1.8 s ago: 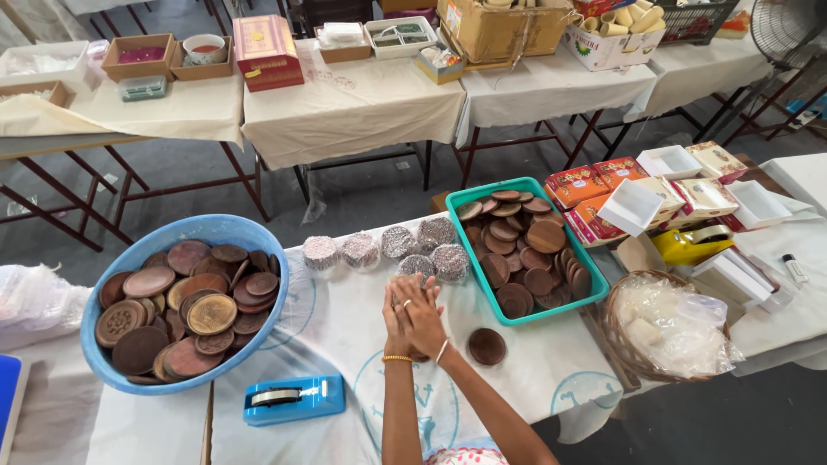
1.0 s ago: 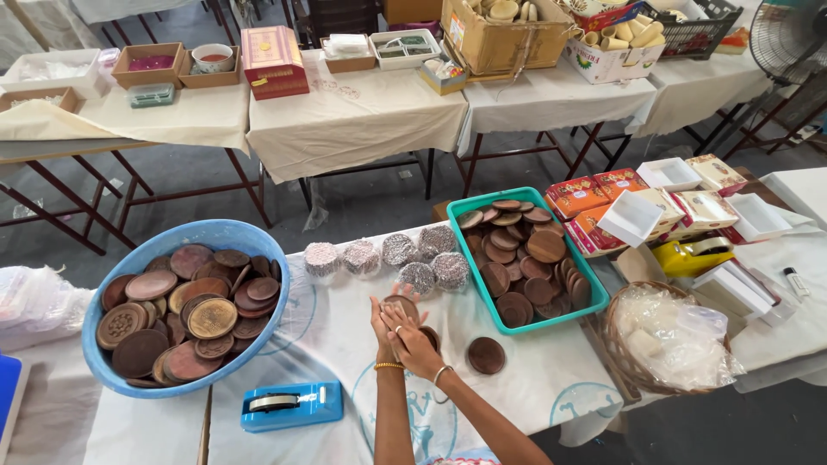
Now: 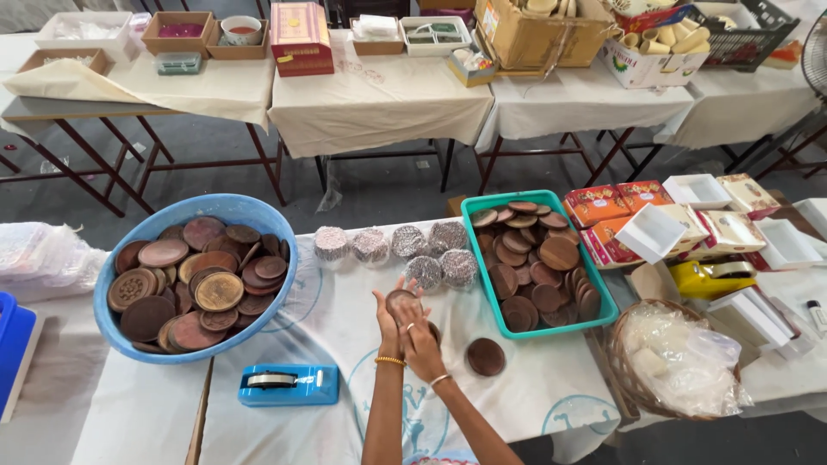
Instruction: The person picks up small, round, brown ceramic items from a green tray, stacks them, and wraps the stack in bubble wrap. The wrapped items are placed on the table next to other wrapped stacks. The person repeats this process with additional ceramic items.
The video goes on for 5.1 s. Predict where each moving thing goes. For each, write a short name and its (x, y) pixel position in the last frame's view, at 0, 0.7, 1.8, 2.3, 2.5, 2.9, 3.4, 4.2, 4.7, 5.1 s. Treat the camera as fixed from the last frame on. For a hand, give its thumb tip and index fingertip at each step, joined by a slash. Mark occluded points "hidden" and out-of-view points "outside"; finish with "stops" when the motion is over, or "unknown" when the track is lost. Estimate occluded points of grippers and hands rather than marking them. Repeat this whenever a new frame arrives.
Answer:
round brown coaster: (402, 306) (413, 327) (428, 338) (429, 337) (428, 339) (424, 351) stops
round dark brown coaster: (485, 357) (485, 357) (485, 357) (488, 353) (478, 347) (429, 320) (420, 316) (429, 310) (418, 309) (419, 311)
small beige cloth: hidden (428, 354) (445, 356) (480, 369) (476, 363) (455, 306) (436, 304) (434, 311) (429, 307) (433, 313)
left hand: (373, 290)/(403, 276) (400, 309)/(401, 303) (423, 342)/(416, 319) (433, 351)/(428, 330) (429, 323)/(428, 313) (403, 302)/(432, 296) (386, 297)/(421, 287) (388, 293)/(426, 281) (379, 296)/(415, 280) (378, 296)/(415, 281)
right hand: (405, 323)/(405, 300) (426, 330)/(421, 334) (437, 350)/(451, 343) (470, 368)/(494, 348) (466, 364)/(490, 345) (439, 310)/(463, 294) (432, 322)/(434, 295) (433, 326)/(436, 305) (432, 322)/(430, 296) (434, 328)/(436, 299)

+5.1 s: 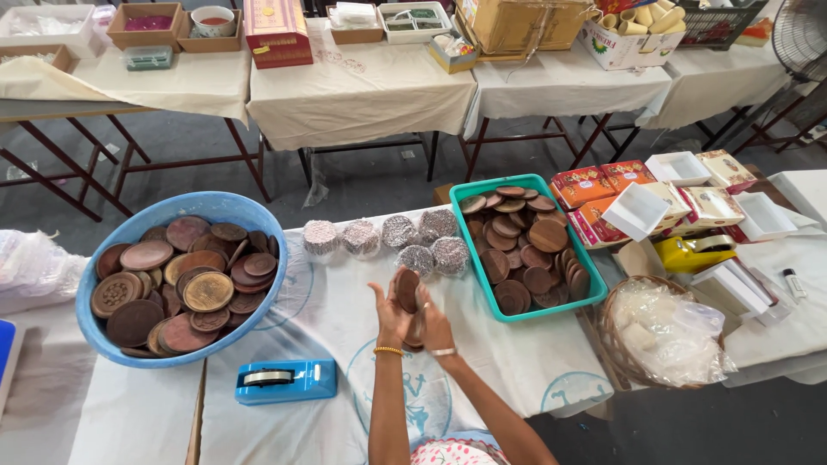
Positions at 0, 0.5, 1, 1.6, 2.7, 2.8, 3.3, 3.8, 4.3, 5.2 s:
round dark brown coaster: (407, 291) (416, 294) (414, 299) (407, 296) (425, 277) (428, 278) (419, 279) (425, 292) (423, 292) (429, 274)
small beige cloth: (423, 296) hidden hidden (409, 307) (414, 274) (414, 277) (417, 288) (424, 296) (430, 302) (421, 307)
left hand: (366, 282)/(403, 266) (398, 278)/(427, 271) (399, 283)/(426, 276) (387, 286)/(415, 274) (396, 280)/(408, 272) (402, 277)/(411, 267) (400, 274)/(411, 269) (415, 278)/(417, 290) (413, 287)/(415, 288) (411, 278)/(416, 281)
right hand: (424, 310)/(425, 282) (417, 307)/(409, 291) (419, 294)/(418, 287) (405, 312)/(402, 304) (402, 305)/(393, 280) (400, 304)/(397, 274) (430, 267)/(431, 251) (425, 263)/(425, 268) (435, 284)/(433, 286) (435, 291)/(427, 293)

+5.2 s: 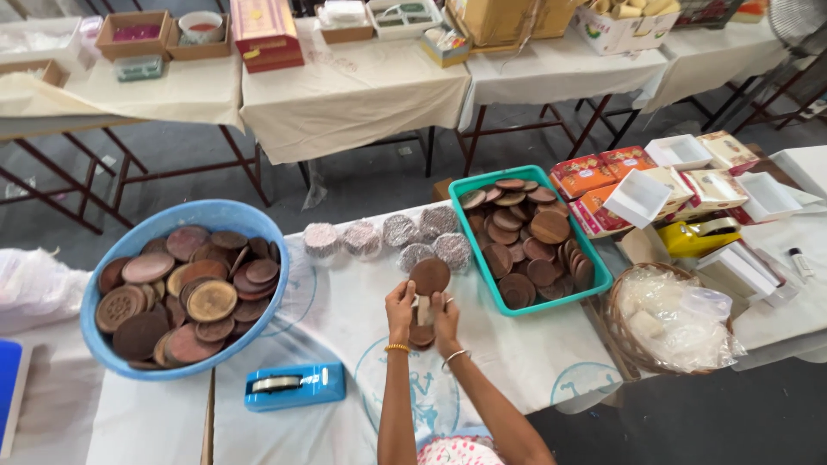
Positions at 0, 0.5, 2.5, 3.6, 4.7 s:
round dark brown coaster: (430, 276) (419, 321) (416, 338) stops
small beige cloth: (424, 310) (425, 331) (482, 319) stops
clear bubble wrap sheet: hidden hidden outside (415, 303) (433, 308)
left hand: (412, 281)/(418, 284) (402, 308)/(393, 304) outside (367, 314)/(367, 315) (404, 298)/(405, 269)
right hand: (438, 293)/(429, 295) (427, 336)/(421, 331) (406, 342)/(417, 313) (461, 279)/(447, 275) (470, 312)/(463, 292)

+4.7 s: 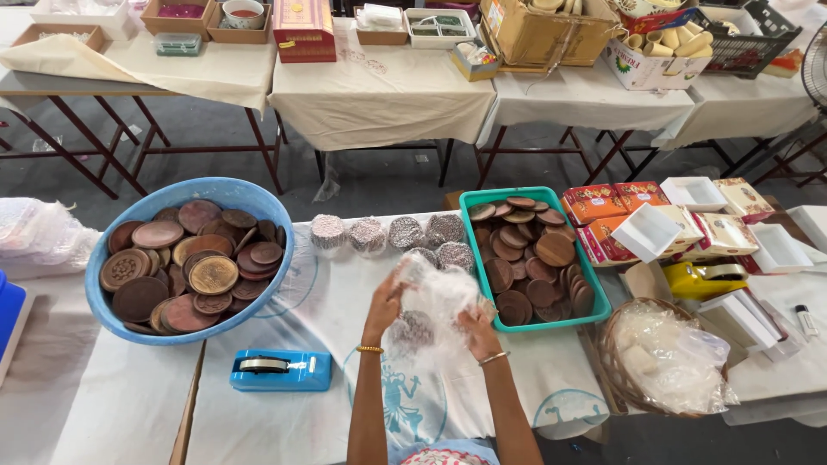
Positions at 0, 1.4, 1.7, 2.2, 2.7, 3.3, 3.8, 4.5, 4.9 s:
clear bubble wrap sheet: (433, 304) (414, 319) (403, 321) (411, 313) (437, 339) (426, 346) (434, 357) (440, 343) (442, 347)
left hand: (406, 289)/(411, 262) (381, 276)/(381, 269) (361, 279)/(359, 275) (330, 285)/(332, 285) (440, 310)/(439, 308) (404, 278)/(401, 279) (438, 304)/(439, 298) (420, 275)/(420, 281) (419, 277)/(417, 277)
right hand: (467, 312)/(463, 294) (430, 329)/(434, 306) (429, 328)/(425, 319) (493, 299)/(490, 297) (472, 292)/(472, 289) (448, 318)/(456, 306) (452, 316)/(455, 315) (489, 297)/(489, 295) (499, 293)/(493, 293)

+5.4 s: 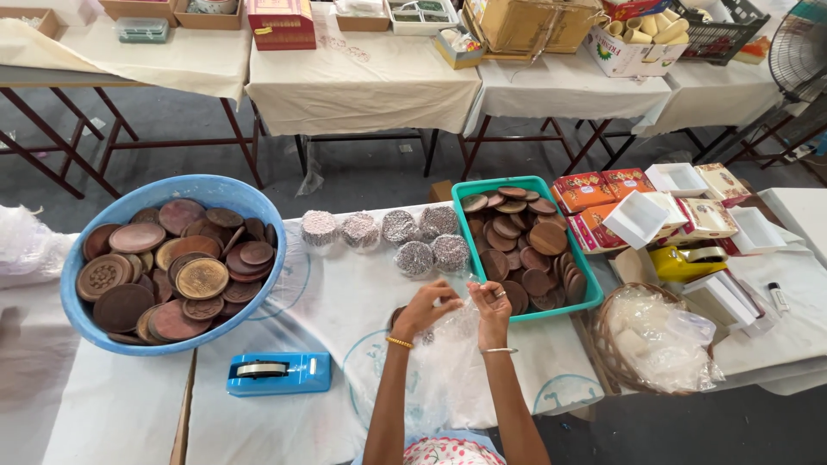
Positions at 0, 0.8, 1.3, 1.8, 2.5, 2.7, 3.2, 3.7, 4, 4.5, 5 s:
clear bubble wrap sheet: (450, 355) (439, 350) (410, 339) (392, 343) (373, 346) (326, 332) (335, 317) (316, 327) (335, 326) (333, 320) (334, 318)
left hand: (462, 303)/(456, 300) (460, 294)/(450, 297) (446, 287)/(441, 286) (444, 282)/(438, 285) (419, 279)/(422, 276) (368, 268)/(367, 270) (363, 261)/(375, 263) (377, 266)/(388, 270) (401, 273)/(412, 279) (416, 278)/(424, 285) (426, 278)/(425, 284)
right hand: (475, 287)/(483, 289) (479, 276)/(483, 277) (452, 295)/(459, 276) (453, 298)/(451, 295) (438, 305)/(440, 303) (448, 330)/(450, 327) (563, 341)/(567, 340) (646, 418)/(661, 428) (488, 316)/(477, 307) (437, 282)/(426, 284) (439, 294)/(437, 293)

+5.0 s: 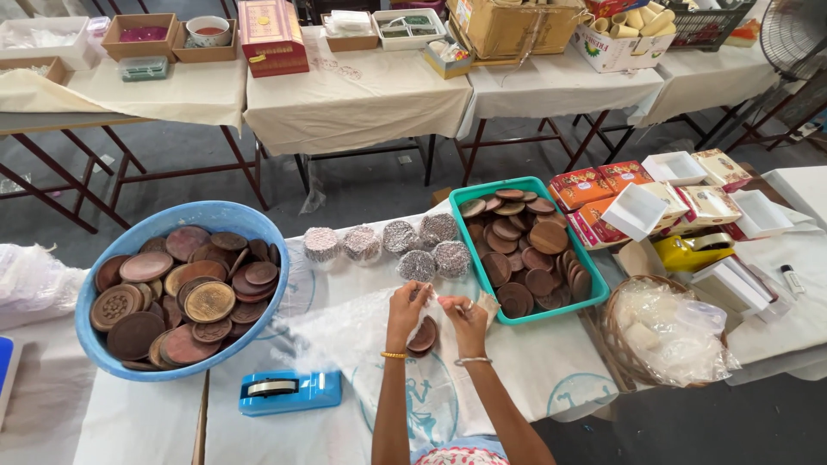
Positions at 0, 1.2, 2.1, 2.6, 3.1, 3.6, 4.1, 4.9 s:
clear bubble wrap sheet: (342, 333) (347, 364) (367, 330) (434, 314) (434, 324) (407, 349) (386, 364) (369, 369)
left hand: (430, 287)/(430, 293) (396, 286)/(403, 292) (447, 280)/(447, 279) (435, 303)/(402, 259) (374, 297)/(374, 285) (393, 293)/(390, 291) (408, 290)/(405, 289) (448, 298)/(440, 290)
right hand: (444, 302)/(442, 301) (595, 433)/(596, 435) (521, 331)/(499, 314) (457, 291)/(452, 290) (502, 271)/(500, 271) (428, 333)/(424, 322) (432, 312)/(440, 304) (456, 301)/(444, 302)

